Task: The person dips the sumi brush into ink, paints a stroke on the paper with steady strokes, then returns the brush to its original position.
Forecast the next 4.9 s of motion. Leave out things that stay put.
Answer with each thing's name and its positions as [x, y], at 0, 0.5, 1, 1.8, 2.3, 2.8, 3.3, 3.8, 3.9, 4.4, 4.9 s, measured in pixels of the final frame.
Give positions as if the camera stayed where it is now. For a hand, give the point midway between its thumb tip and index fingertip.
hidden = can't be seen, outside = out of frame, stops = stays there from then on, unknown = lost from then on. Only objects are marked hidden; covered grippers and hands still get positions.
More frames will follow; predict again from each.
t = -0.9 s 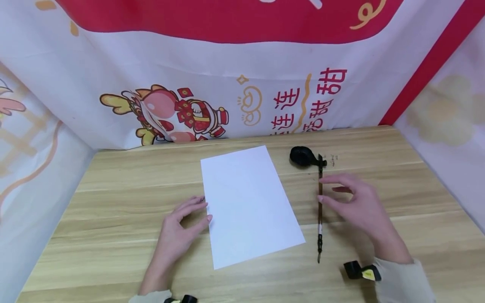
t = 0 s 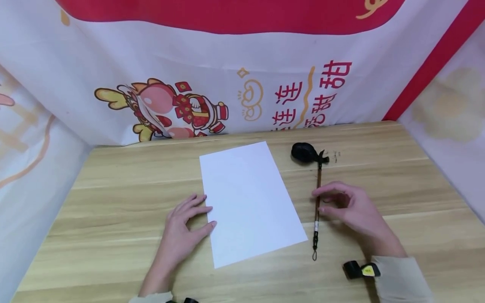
sumi brush with brown handle: [318, 198] [321, 198] [322, 198] [330, 179] [331, 179] [328, 176] [332, 173] [333, 166] [333, 162] [325, 139] [327, 131]
right hand: [311, 200] [315, 204] [315, 207] [326, 194] [330, 192] [331, 189] [333, 178] [334, 168] [334, 163] [324, 133] [327, 116]

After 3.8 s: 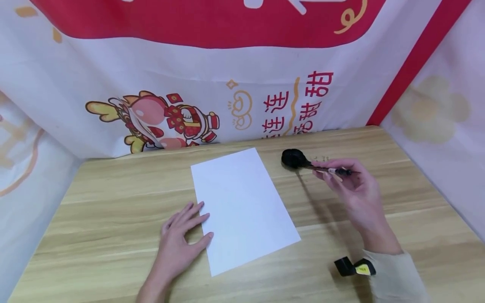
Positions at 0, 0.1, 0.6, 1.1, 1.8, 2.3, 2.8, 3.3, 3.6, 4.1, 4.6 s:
sumi brush with brown handle: [319, 169] [319, 165] [311, 144] [312, 136] [311, 134] [314, 133] [314, 133] [320, 131] [321, 131] [319, 132] [316, 131]
right hand: [321, 171] [321, 166] [310, 138] [312, 122] [307, 121] [314, 119] [317, 119] [323, 115] stops

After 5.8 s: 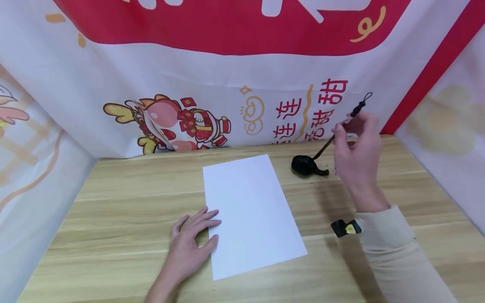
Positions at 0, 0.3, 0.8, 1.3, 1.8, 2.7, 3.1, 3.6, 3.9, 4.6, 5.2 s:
sumi brush with brown handle: [333, 136] [328, 138] [325, 136] [324, 135] [326, 134] stops
right hand: [336, 118] [333, 118] [329, 118] [326, 116] [330, 115] stops

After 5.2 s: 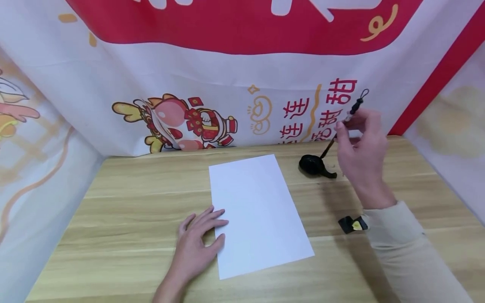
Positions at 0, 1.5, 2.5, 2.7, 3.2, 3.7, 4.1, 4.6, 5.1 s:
sumi brush with brown handle: [337, 135] [335, 130] [236, 160] [247, 164] [252, 172] [249, 173] [243, 175] stops
right hand: [340, 116] [336, 113] [240, 144] [253, 149] [260, 160] [256, 161] [249, 164] stops

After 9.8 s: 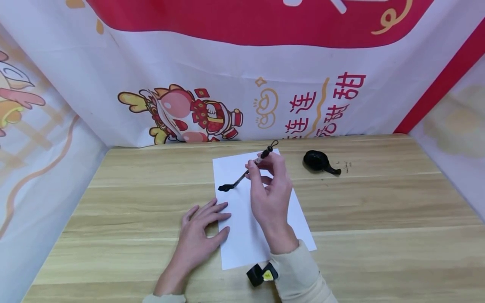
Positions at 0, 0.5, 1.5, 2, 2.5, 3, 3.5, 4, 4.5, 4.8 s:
sumi brush with brown handle: [248, 171] [253, 170] [270, 166] [277, 165] [285, 163] [292, 162] [299, 161] stops
right hand: [250, 159] [255, 157] [272, 154] [280, 151] [288, 151] [297, 149] [304, 149] stops

